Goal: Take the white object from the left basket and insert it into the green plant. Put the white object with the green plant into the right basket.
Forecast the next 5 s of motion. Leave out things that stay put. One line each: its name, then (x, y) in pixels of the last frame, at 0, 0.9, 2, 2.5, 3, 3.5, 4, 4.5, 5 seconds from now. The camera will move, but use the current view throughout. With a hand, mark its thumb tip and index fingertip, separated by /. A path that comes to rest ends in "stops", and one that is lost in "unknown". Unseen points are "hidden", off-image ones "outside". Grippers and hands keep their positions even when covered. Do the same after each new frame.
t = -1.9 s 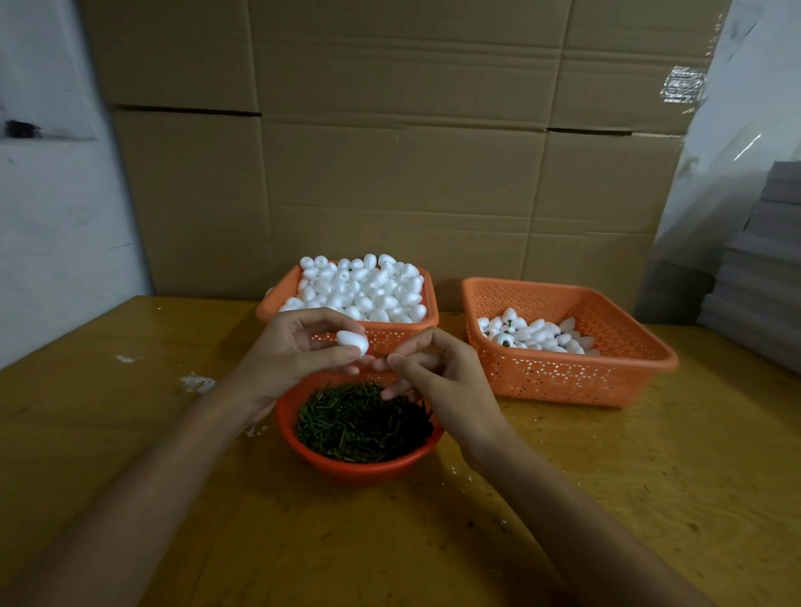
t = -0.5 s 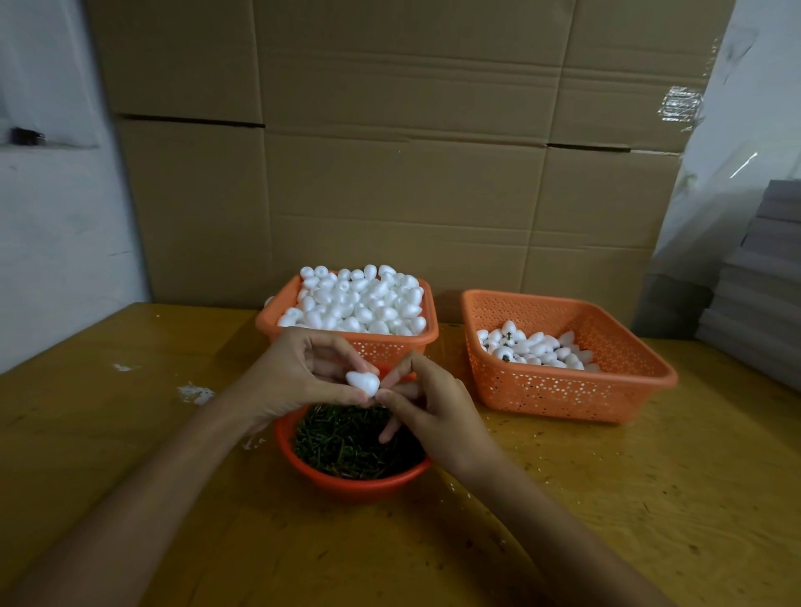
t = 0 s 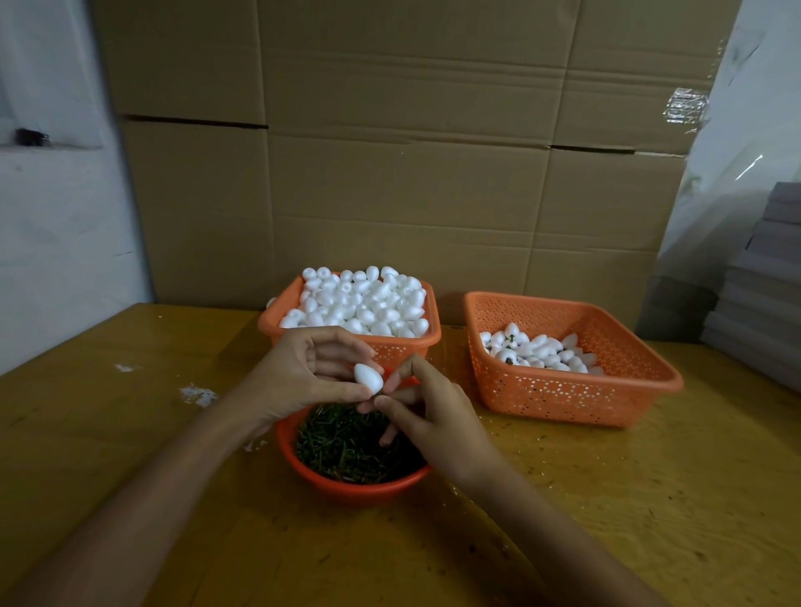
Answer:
white foam bud: (368, 378) (371, 396) hidden hidden hidden hidden hidden hidden hidden
white foam bud: hidden hidden hidden hidden hidden hidden hidden (350, 314) (342, 365)
left hand: (373, 394)/(374, 359) (371, 412)/(380, 384) (360, 352)/(360, 356) (334, 321)/(343, 314) (359, 316)/(347, 282) (352, 317)/(346, 286) (335, 317)/(334, 301) (345, 309)/(344, 305) (341, 352)/(343, 340)
right hand: (378, 400)/(391, 393) (372, 400)/(389, 390) (349, 441)/(352, 434) (357, 437)/(357, 443) stops

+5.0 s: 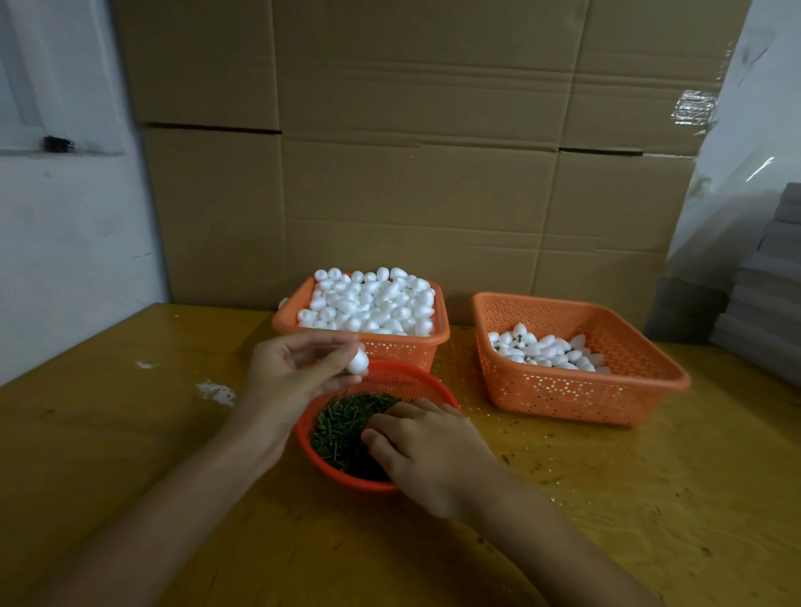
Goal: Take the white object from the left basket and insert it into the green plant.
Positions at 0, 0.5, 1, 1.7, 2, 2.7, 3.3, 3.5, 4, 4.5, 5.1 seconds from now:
white foam bud: (357, 362) (346, 352) (342, 347) (344, 352) (350, 356) (355, 359) (360, 366) (360, 368) (356, 371) (355, 370) (354, 363)
left hand: (356, 349)/(358, 338) (352, 360)/(344, 334) (342, 355)/(338, 327) (350, 366)/(341, 342) (355, 373)/(347, 351) (359, 377)/(349, 351) (359, 383)/(360, 358) (360, 383)/(363, 358) (360, 387)/(366, 365) (363, 387)/(368, 362) (361, 375)/(361, 346)

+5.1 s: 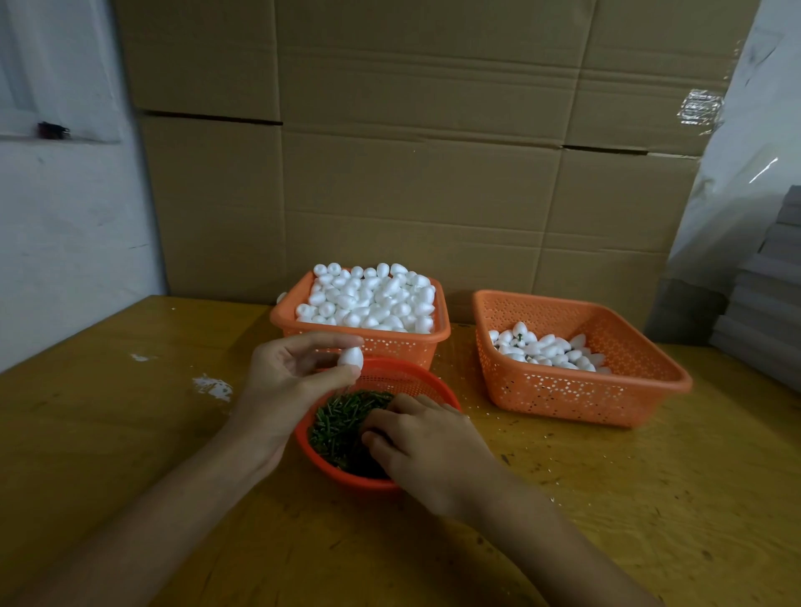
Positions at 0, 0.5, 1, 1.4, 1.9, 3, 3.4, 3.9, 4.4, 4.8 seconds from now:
white foam bud: (352, 359) (351, 357) (351, 355) (350, 355) (357, 358) (369, 369) (370, 371) (370, 369) (379, 385) (380, 386)
small green stem: hidden hidden (369, 415) (372, 402) (371, 386) hidden hidden hidden hidden hidden
left hand: (359, 371)/(360, 341) (361, 369)/(356, 339) (363, 365)/(353, 339) (352, 355)/(353, 335) (360, 357)/(357, 343) (371, 373)/(368, 353) (373, 379)/(370, 353) (374, 382)/(372, 352) (382, 398)/(385, 369) (384, 398)/(384, 364)
right hand: (367, 430)/(364, 427) (370, 434)/(360, 428) (373, 414)/(367, 407) (377, 396)/(376, 404) (383, 386)/(387, 384) (388, 383)/(394, 380) (390, 386)/(397, 383) (383, 387)/(394, 380) (380, 395)/(393, 368) (378, 394)/(390, 358)

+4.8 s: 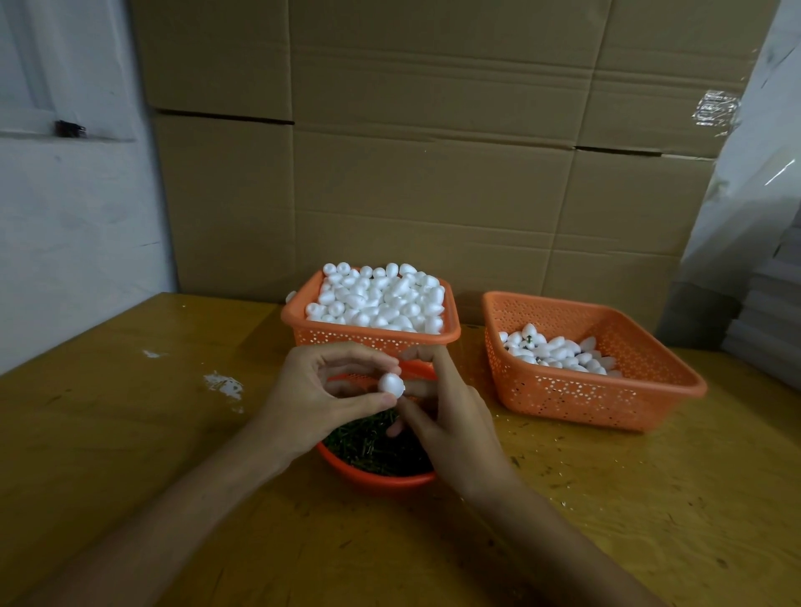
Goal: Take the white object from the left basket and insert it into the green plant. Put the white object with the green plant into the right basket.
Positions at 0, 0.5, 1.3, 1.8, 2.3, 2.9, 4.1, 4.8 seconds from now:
white foam bud: (392, 386) (390, 386) (579, 333) hidden hidden hidden hidden hidden
white foam bud: hidden hidden hidden hidden hidden hidden (350, 268) (385, 303)
left hand: (396, 398)/(396, 364) (396, 398)/(391, 370) (392, 379)/(401, 381) (377, 365)/(394, 364) (394, 378)/(401, 362) (372, 310)/(358, 313) (357, 276)/(358, 289) (392, 316)/(362, 300)
right hand: (390, 394)/(402, 357) (388, 396)/(399, 368) (576, 354)/(587, 328) (389, 403)/(391, 407) (375, 416)/(386, 438) (375, 417)/(390, 444) stops

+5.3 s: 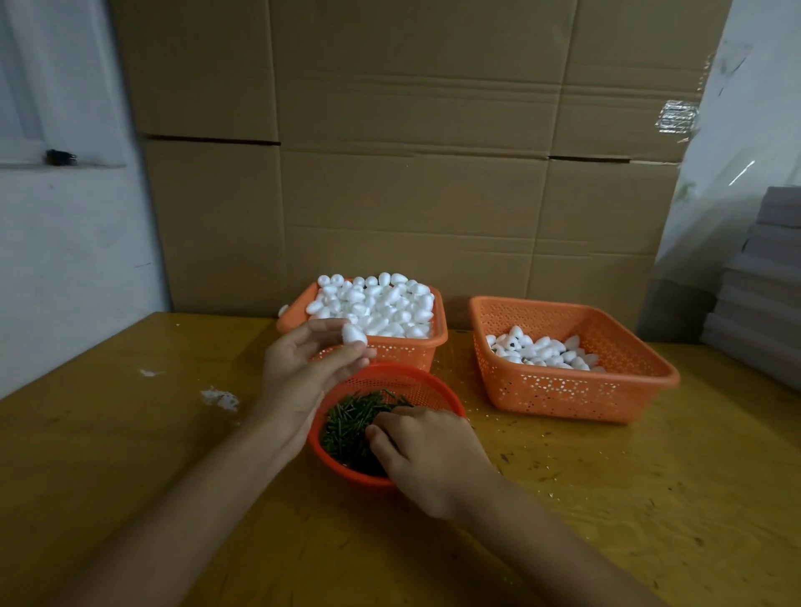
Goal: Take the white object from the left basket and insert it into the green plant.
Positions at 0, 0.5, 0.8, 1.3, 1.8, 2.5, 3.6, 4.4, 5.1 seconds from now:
white foam bud: (354, 335) (345, 335) (347, 337) (355, 343) (368, 355) (374, 361) (386, 377) (388, 379) (379, 365)
left hand: (365, 348)/(351, 327) (353, 348)/(338, 326) (354, 350)/(340, 325) (362, 361)/(349, 333) (377, 372)/(364, 346) (377, 383)/(372, 355) (387, 397)/(393, 368) (393, 394)/(397, 363) (389, 379)/(382, 352)
right hand: (368, 420)/(385, 449) (369, 421)/(386, 448) (368, 420)/(387, 449) (368, 421)/(384, 447) (368, 422)/(383, 447) (368, 421)/(384, 446) (368, 421)/(376, 436) (367, 440)/(364, 432) (385, 399)/(386, 414)

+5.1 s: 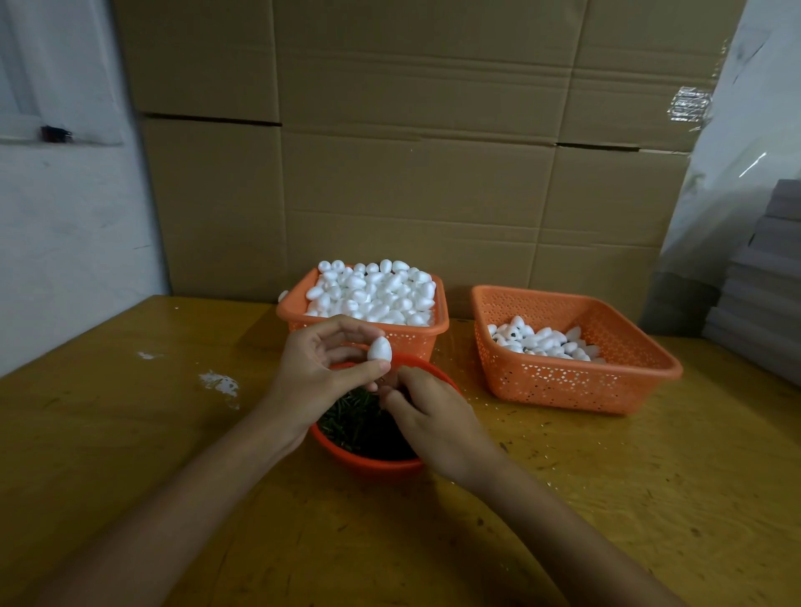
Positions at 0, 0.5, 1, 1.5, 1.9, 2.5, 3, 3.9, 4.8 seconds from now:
white foam bud: (379, 352) (374, 343) (373, 341) (375, 341) (374, 342) (373, 342) (372, 340) (382, 356) (395, 390)
small green stem: (379, 389) (381, 383) (400, 369) (398, 364) (397, 373) (389, 371) (392, 365) hidden hidden
left hand: (389, 366)/(383, 339) (389, 354)/(373, 329) (386, 352)/(368, 328) (384, 352)/(368, 329) (384, 351)/(368, 329) (385, 351)/(368, 328) (382, 352)/(369, 324) (390, 368)/(382, 343) (399, 404)/(406, 370)
right hand: (385, 386)/(385, 401) (393, 385)/(393, 382) (413, 365)/(394, 364) (407, 366)/(398, 376) (408, 374)/(400, 374) (397, 372)/(397, 376) (402, 366)/(405, 367) (398, 371)/(413, 369) (384, 388)/(403, 373)

